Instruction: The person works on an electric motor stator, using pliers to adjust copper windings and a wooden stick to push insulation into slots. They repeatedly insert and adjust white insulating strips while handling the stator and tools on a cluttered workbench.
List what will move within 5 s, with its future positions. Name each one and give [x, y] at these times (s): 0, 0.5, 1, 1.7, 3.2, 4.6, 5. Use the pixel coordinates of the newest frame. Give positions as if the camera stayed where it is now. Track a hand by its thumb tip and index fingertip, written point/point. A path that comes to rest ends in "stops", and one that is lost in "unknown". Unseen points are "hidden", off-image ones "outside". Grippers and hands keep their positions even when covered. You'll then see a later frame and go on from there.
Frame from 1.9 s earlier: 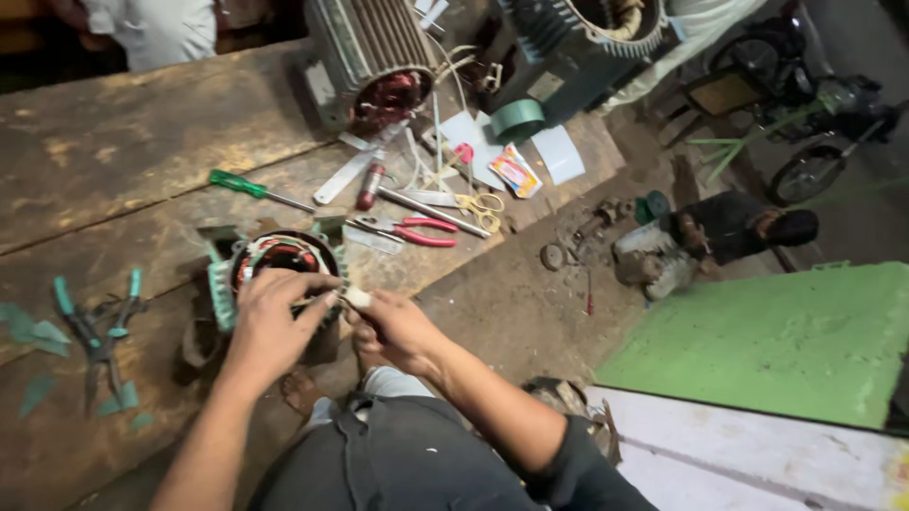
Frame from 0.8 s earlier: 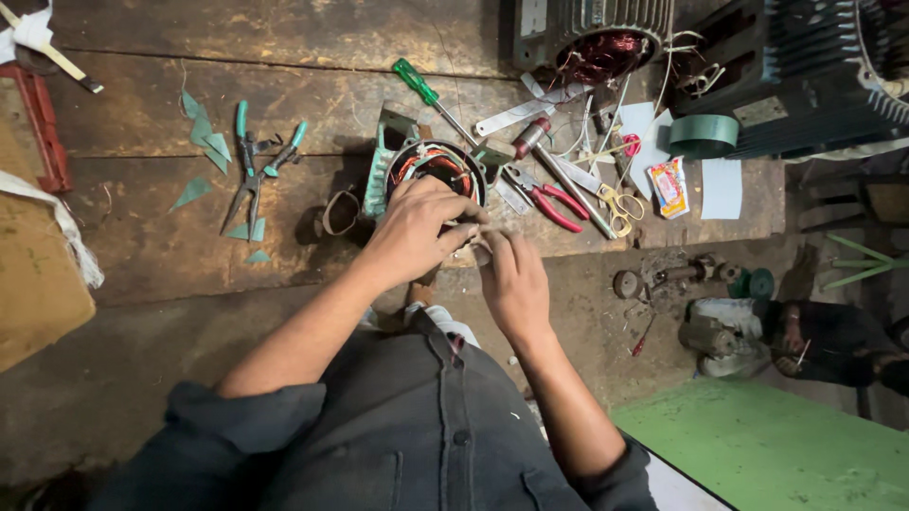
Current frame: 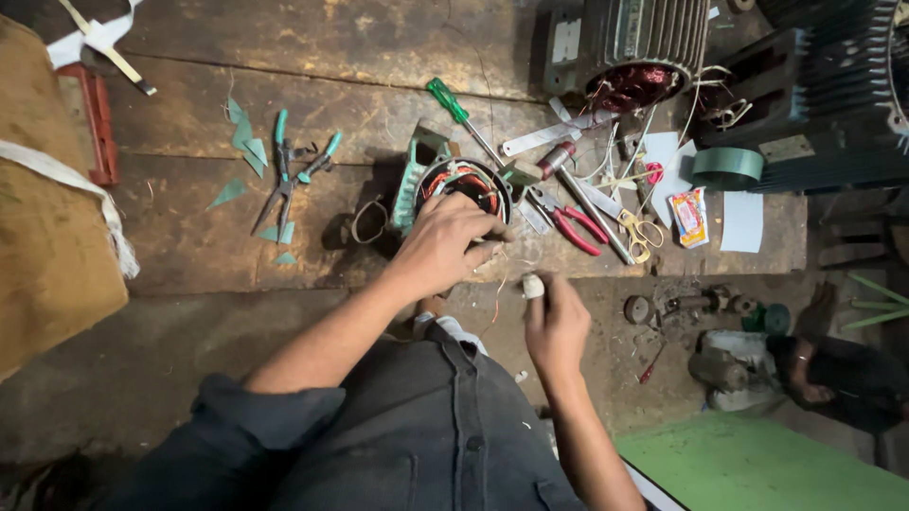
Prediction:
red-handled pliers: [565, 220] [565, 220] [555, 204] [519, 253] [564, 333] [506, 323] [520, 307]
left hand: [500, 249]/[510, 232] [495, 253]/[507, 232] [521, 258]/[522, 248] [500, 261]/[490, 257] [286, 190]/[270, 174] [477, 251]/[463, 242] [490, 251]/[473, 244]
right hand: [539, 274]/[531, 272] [523, 276]/[521, 266] [565, 217]/[576, 210] [539, 281]/[523, 262] [553, 361]/[560, 347] [492, 352]/[478, 321] [509, 340]/[536, 304]

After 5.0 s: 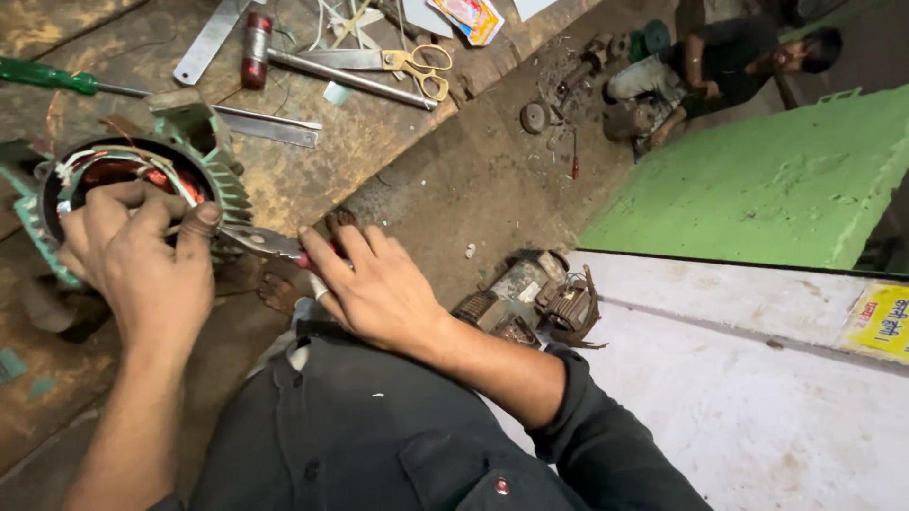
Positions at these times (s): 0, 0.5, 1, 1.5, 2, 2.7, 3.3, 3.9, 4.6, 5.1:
red-handled pliers: [291, 251] [339, 252] [313, 272] [292, 247] [351, 158] [348, 108] stops
left hand: [217, 211]/[193, 217] [204, 197]/[189, 193] [217, 202]/[195, 190] [213, 212]/[188, 214] [202, 244]/[187, 235] [210, 218]/[186, 194] [186, 184]/[169, 182] [183, 187]/[161, 180] [168, 200]/[131, 190] [185, 188]/[148, 180]
right hand: [319, 286]/[311, 232] [341, 283]/[352, 261] [310, 306]/[302, 289] [305, 265]/[318, 233] [354, 166]/[363, 142] [262, 160]/[194, 142] [206, 135]/[175, 150] [206, 125]/[181, 132] [196, 141]/[169, 139] [202, 143]/[182, 137]

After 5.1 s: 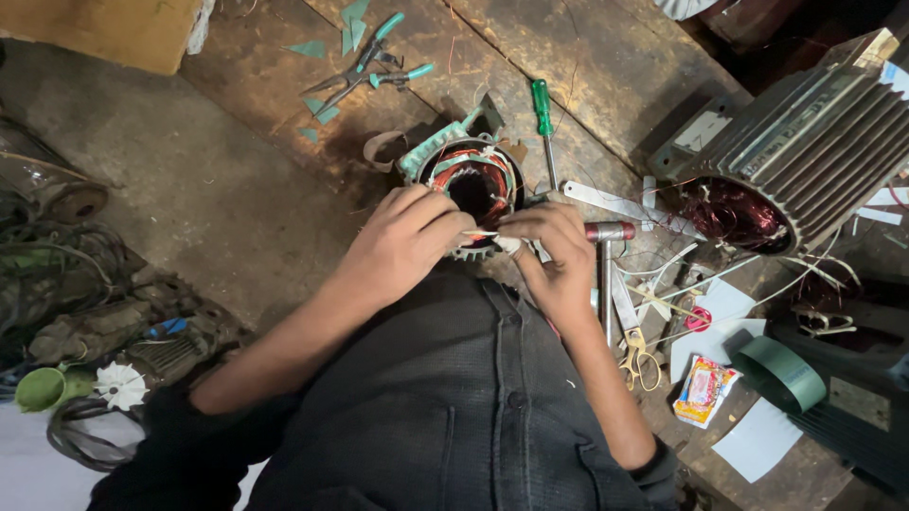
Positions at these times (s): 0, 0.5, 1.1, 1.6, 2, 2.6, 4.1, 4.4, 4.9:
small green motor stator with copper windings: [472, 187] [472, 187] [472, 187] [471, 192] [469, 181] [469, 183] [457, 172] [464, 165] [456, 163]
left hand: [467, 246]/[467, 224] [496, 243]/[489, 223] [436, 236]/[447, 217] [443, 228]/[453, 218] [420, 223]/[449, 221] [423, 212]/[441, 218] [386, 155]/[385, 135] [391, 221]/[369, 173] [383, 158]/[385, 132]
right hand: [504, 241]/[505, 231] [517, 251]/[505, 231] [515, 231]/[523, 220] [505, 238]/[511, 231] [489, 217]/[509, 207] [483, 229]/[501, 211] [528, 128]/[519, 98] [517, 188]/[525, 126] [569, 126]/[565, 104]

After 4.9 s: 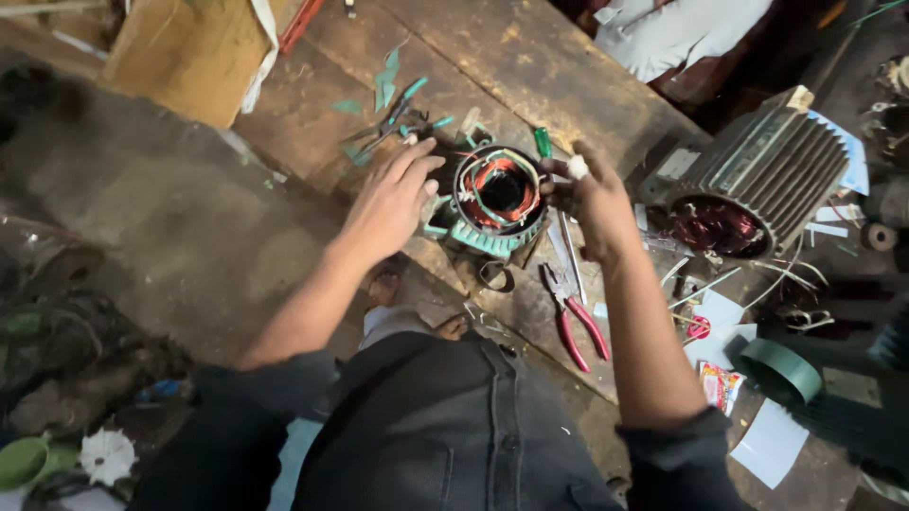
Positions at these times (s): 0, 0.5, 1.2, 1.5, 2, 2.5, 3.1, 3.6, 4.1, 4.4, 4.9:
left hand: [437, 184]/[439, 163] [378, 303]/[363, 294] [450, 220]/[465, 220] [442, 226]/[458, 227] [455, 216]/[469, 211] [494, 239]/[521, 240] [533, 227]/[551, 225] [541, 215]/[552, 204] [558, 206]/[565, 194] [548, 202]/[560, 195] [541, 205]/[553, 200]
right hand: [582, 156]/[575, 141] [441, 269]/[428, 238] [501, 330]/[481, 322] [439, 273]/[467, 260] [441, 281]/[447, 275] [564, 284]/[572, 273] [622, 415]/[598, 386] outside/[652, 510] [592, 223]/[586, 209] [674, 326]/[642, 325] outside

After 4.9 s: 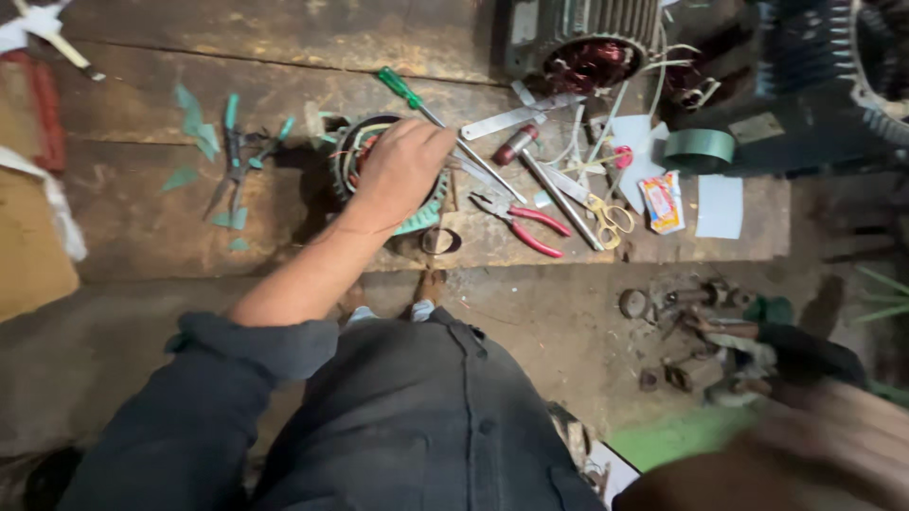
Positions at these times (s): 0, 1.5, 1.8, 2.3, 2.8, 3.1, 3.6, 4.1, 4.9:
long white insulating sleeve: hidden hidden hidden hidden [704, 57] [611, 176] [546, 270] [460, 288] [550, 134]
left hand: [442, 150]/[449, 139] [405, 223]/[413, 208] [392, 232]/[404, 212] [354, 258]/[353, 247] [449, 278]/[449, 254] [420, 250]/[434, 244] [382, 318]/[390, 304] [425, 310]/[433, 292] [606, 157]/[593, 149]
right hand: [816, 437]/outside [429, 285]/[432, 278] [446, 308]/[439, 289] [647, 177]/[630, 148] [761, 176]/[754, 174] [628, 252]/[631, 240] [511, 325]/[512, 304] [457, 306]/[457, 285] [625, 244]/[632, 220]

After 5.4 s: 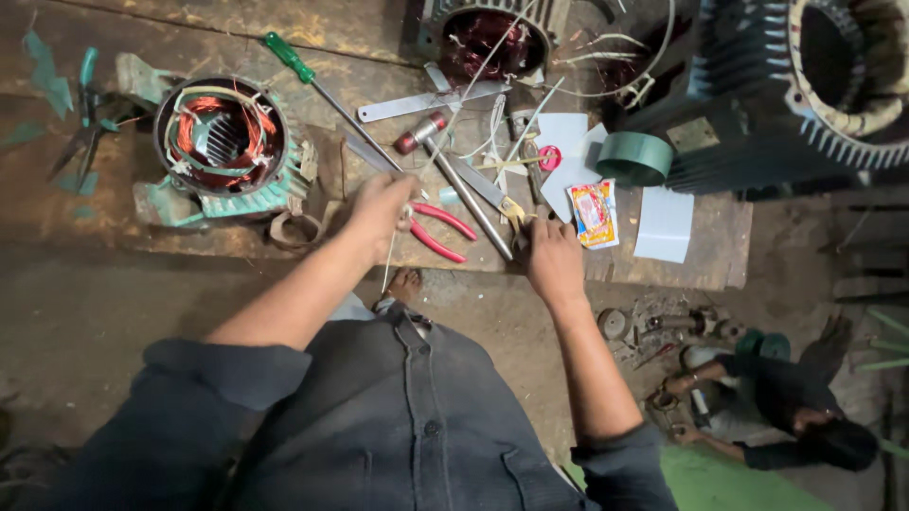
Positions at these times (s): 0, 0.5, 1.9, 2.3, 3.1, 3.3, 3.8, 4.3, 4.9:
brass-handled scissors: [510, 209] [457, 255] [436, 198] stops
long white insulating sleeve: [423, 168] [477, 160] [474, 234] stops
short white insulating sleeve piece: hidden hidden hidden hidden outside outside [537, 498] [532, 508] outside
left hand: [430, 160]/[432, 162] [418, 198]/[406, 191] [233, 254]/[254, 232] [207, 248]/[227, 239] [211, 281]/[237, 279] [327, 401]/[334, 383] [326, 442]/[327, 420] stops
right hand: [524, 235]/[528, 219] [457, 287]/[466, 286] [341, 266]/[338, 233] [154, 256]/[163, 234] outside/[558, 497] [446, 440]/[464, 409] [429, 465]/[464, 439] [428, 469]/[460, 448] [421, 477]/[442, 466]

